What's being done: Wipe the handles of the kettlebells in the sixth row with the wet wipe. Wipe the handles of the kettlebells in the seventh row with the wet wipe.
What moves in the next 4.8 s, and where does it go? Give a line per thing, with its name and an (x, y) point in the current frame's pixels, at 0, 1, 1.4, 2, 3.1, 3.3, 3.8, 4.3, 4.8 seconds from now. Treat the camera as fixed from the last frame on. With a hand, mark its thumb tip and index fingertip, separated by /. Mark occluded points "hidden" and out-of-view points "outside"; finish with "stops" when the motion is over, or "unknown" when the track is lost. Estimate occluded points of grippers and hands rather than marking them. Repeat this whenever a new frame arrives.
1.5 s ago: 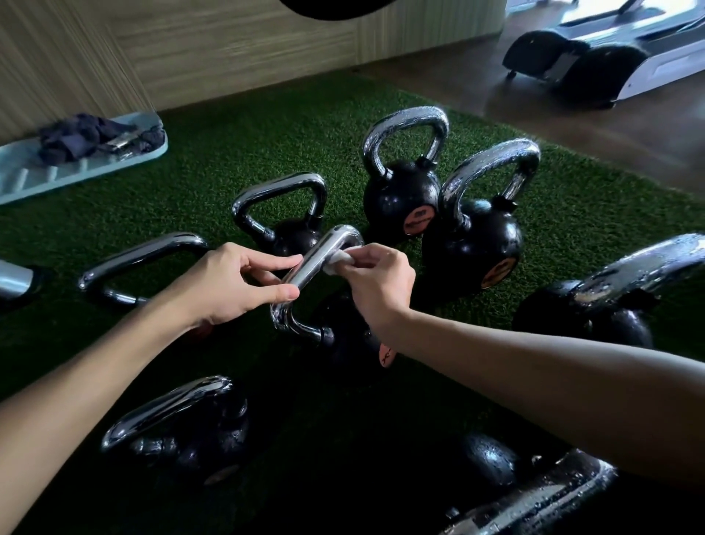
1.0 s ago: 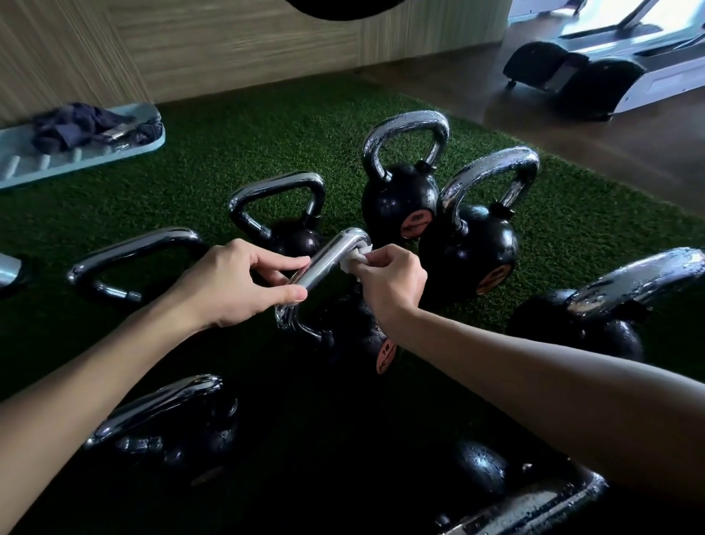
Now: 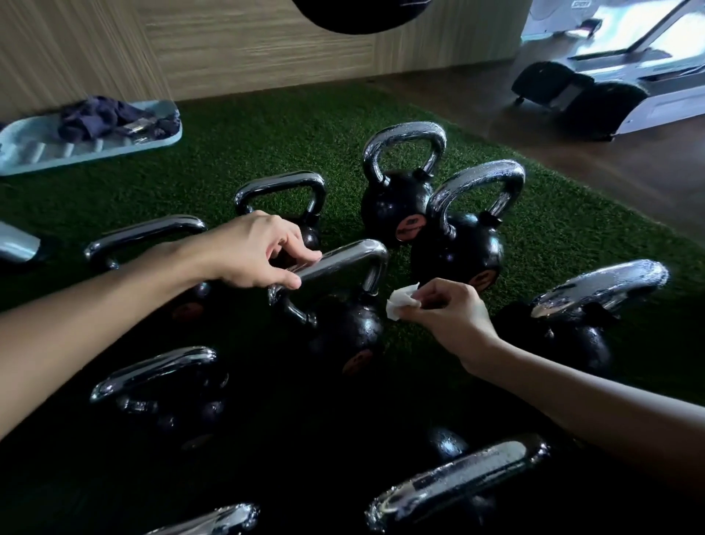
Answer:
white wet wipe: (402, 301) (482, 388) (499, 469) (500, 465) (489, 421) (525, 460) (577, 465) (475, 475) (494, 494)
black kettlebell with chrome handle: (452, 481) (452, 481) (452, 481) (451, 486) (435, 513) outside outside (465, 532) outside
left hand: (303, 288)/(322, 262) (387, 447)/(392, 427) (462, 519)/(456, 449) (497, 525)/(489, 462) (396, 495)/(399, 438) (451, 518)/(450, 454) (609, 499)/(573, 449) (480, 471)/(488, 459) (512, 523)/(515, 471)
right hand: (394, 309)/(412, 304) (473, 380)/(467, 376) (503, 466)/(504, 453) (510, 470)/(509, 454) (499, 429)/(500, 415) (515, 460)/(524, 446) (583, 484)/(571, 454) (515, 502)/(505, 430) (523, 497)/(513, 433)

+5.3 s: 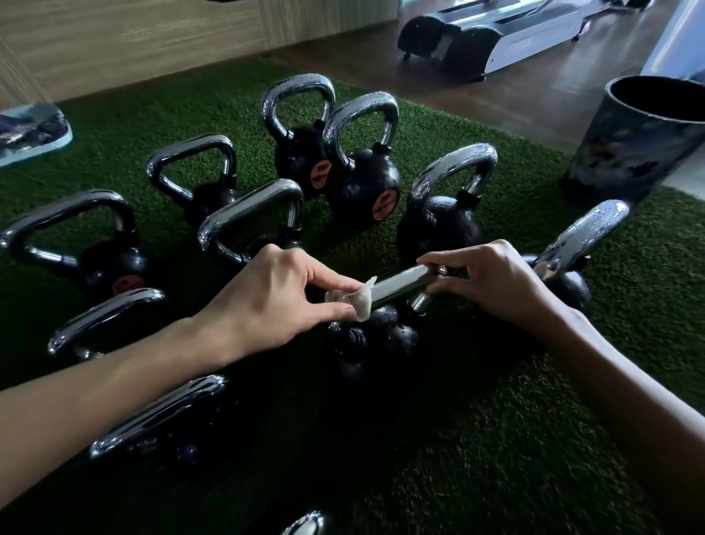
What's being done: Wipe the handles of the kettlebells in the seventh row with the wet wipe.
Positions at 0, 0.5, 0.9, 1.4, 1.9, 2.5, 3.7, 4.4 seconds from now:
white wet wipe: (357, 300) (344, 298) (341, 318) (336, 251) (415, 275) (430, 294) (381, 268) (364, 255)
black kettlebell with chrome handle: (377, 320) (381, 312) (379, 312) (361, 329) (385, 337) (368, 322) (356, 309) (355, 309)
left hand: (367, 313)/(373, 285) (357, 317)/(351, 291) (362, 327)/(354, 309) (344, 267)/(336, 240) (436, 283)/(417, 264) (402, 281)/(365, 281) (356, 246)/(301, 270) (339, 255)/(319, 287)
right hand: (434, 291)/(424, 258) (436, 280)/(428, 249) (434, 279)/(427, 251) (400, 295)/(389, 261) (430, 268)/(411, 260) (445, 284)/(441, 285) (380, 265)/(389, 262) (360, 249)/(368, 242)

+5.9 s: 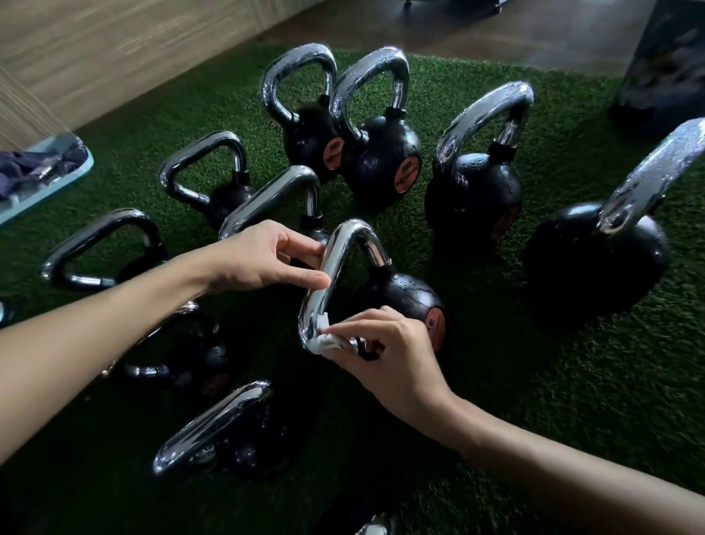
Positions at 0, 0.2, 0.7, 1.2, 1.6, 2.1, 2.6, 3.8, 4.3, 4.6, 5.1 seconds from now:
white wet wipe: (325, 336) (324, 335) (459, 265) (421, 217) (376, 226) (389, 245) (502, 266) (553, 247) (566, 317) (552, 390) (429, 329)
black kettlebell with chrome handle: (377, 296) (377, 296) (417, 298) (437, 307) (428, 308) (443, 313) (493, 325) (511, 327) (514, 338) (499, 319) (466, 320)
left hand: (329, 287)/(342, 264) (331, 290)/(347, 262) (412, 287)/(416, 258) (440, 242)/(428, 206) (386, 227)/(379, 203) (398, 253)/(395, 228) (509, 272)/(499, 258) (555, 254)/(554, 234) (550, 327)/(558, 298) (524, 386)/(547, 359) (417, 331)/(429, 309)
right hand: (324, 348)/(326, 329) (326, 345)/(328, 327) (455, 270)/(471, 258) (430, 224)/(402, 223) (404, 262)/(435, 191) (451, 293)/(484, 210) (550, 317)/(552, 230) (583, 310)/(557, 239) (580, 308)/(549, 240) (574, 309)/(547, 240) (506, 294)/(496, 222)

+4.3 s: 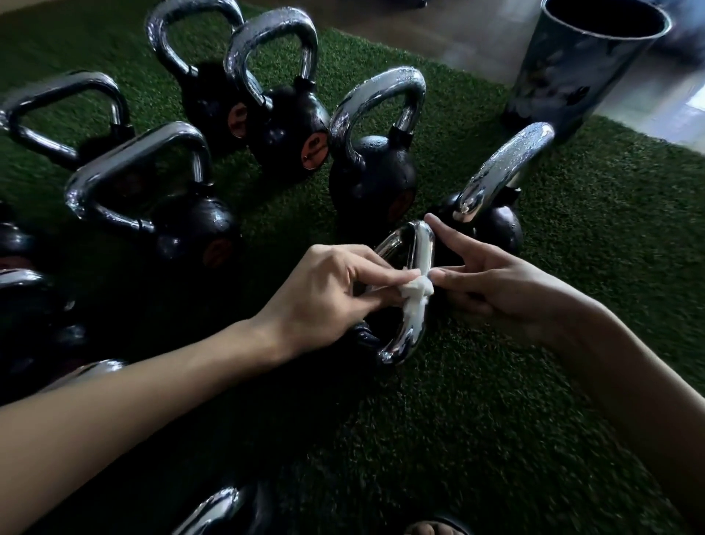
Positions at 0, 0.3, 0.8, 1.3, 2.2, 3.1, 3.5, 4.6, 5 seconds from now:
white wet wipe: (416, 289) (396, 355) (298, 301) (248, 223) (283, 290) (188, 318) (185, 285) (232, 228) (291, 227)
black kettlebell with chrome handle: (374, 309) (363, 291) (329, 291) (294, 280) (286, 273) (232, 270) (235, 275) (226, 278) (259, 279)
left hand: (403, 298)/(412, 271) (374, 352)/(395, 327) (286, 304)/(299, 282) (241, 224)/(240, 208) (288, 278)/(287, 199) (158, 302)/(181, 215) (153, 308)/(179, 222) (176, 301)/(195, 213) (236, 282)/(261, 193)
right hand: (431, 281)/(417, 219) (425, 282)/(414, 219) (367, 266)/(369, 198) (292, 231)/(301, 184) (273, 304)/(275, 286) (185, 324)/(190, 316) (183, 285)/(181, 282) (228, 234)/(239, 236) (274, 233)/(285, 237)

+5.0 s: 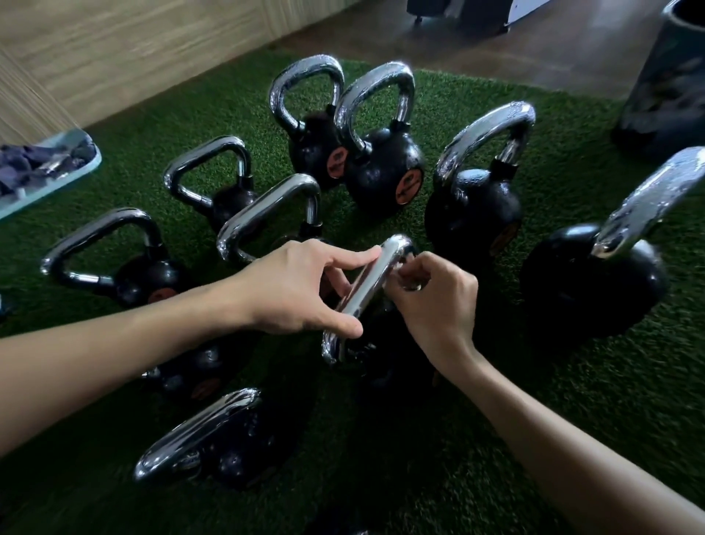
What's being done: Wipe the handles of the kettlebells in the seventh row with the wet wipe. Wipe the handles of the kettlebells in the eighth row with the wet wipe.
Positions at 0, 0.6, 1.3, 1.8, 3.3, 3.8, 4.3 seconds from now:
white wet wipe: (405, 268) (468, 286) (303, 87) (339, 47) (308, 55) (323, 57) (329, 59)
black kettlebell with chrome handle: (380, 320) (406, 329) (396, 297) hidden hidden hidden hidden
black kettlebell with chrome handle: (313, 127) (313, 127) (313, 127) (313, 127) (318, 109) stops
left hand: (367, 325)/(387, 239) (389, 345)/(431, 260) (277, 132)/(276, 116) (291, 89)/(286, 84) (305, 75)/(288, 67) (306, 78)/(289, 70) (308, 83)/(289, 74)
right hand: (389, 273)/(400, 278) (473, 281)/(485, 284) (304, 85)/(310, 79) (337, 43)/(343, 40) (309, 51)/(302, 50) (326, 54)/(319, 48) (332, 56)/(327, 50)

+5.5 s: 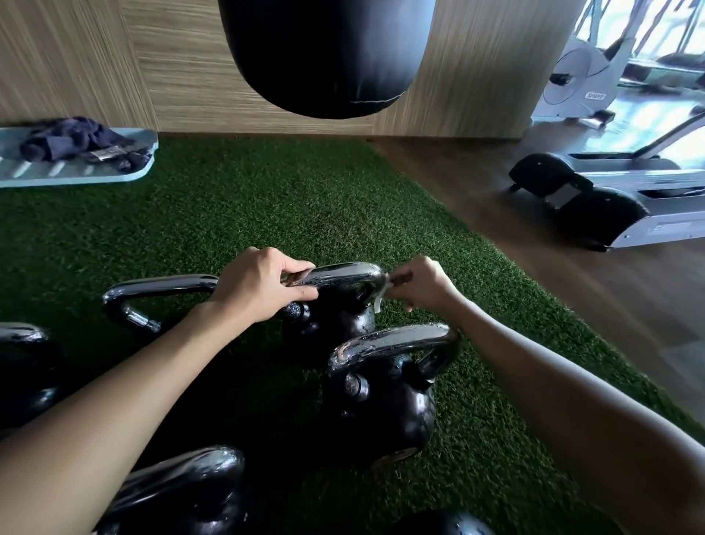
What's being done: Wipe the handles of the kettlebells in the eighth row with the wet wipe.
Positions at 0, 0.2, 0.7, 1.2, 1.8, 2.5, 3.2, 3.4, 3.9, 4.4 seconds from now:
white wet wipe: (381, 293) (382, 291) (378, 241) (337, 226) (331, 234) (335, 247) (324, 249) (305, 254) (311, 263) (300, 273)
black kettlebell with chrome handle: (331, 313) (332, 309) (328, 295) (328, 295) (329, 299) (333, 295) (332, 296) (335, 299) stops
left hand: (319, 290)/(308, 260) (321, 284)/(312, 255) (348, 221)/(334, 227) (338, 237)/(338, 236) (327, 229)/(325, 211) (332, 235)/(332, 235) (337, 244)/(329, 228) (320, 247)/(314, 234) (323, 256)/(322, 241) (311, 269)/(310, 255)
right hand: (386, 295)/(387, 291) (387, 293)/(388, 289) (383, 246)/(389, 231) (337, 232)/(344, 217) (353, 255)/(354, 230) (352, 253)/(355, 230) (355, 253)/(356, 245) (366, 259)/(362, 243) (379, 267)/(376, 251) (387, 268)/(382, 249)

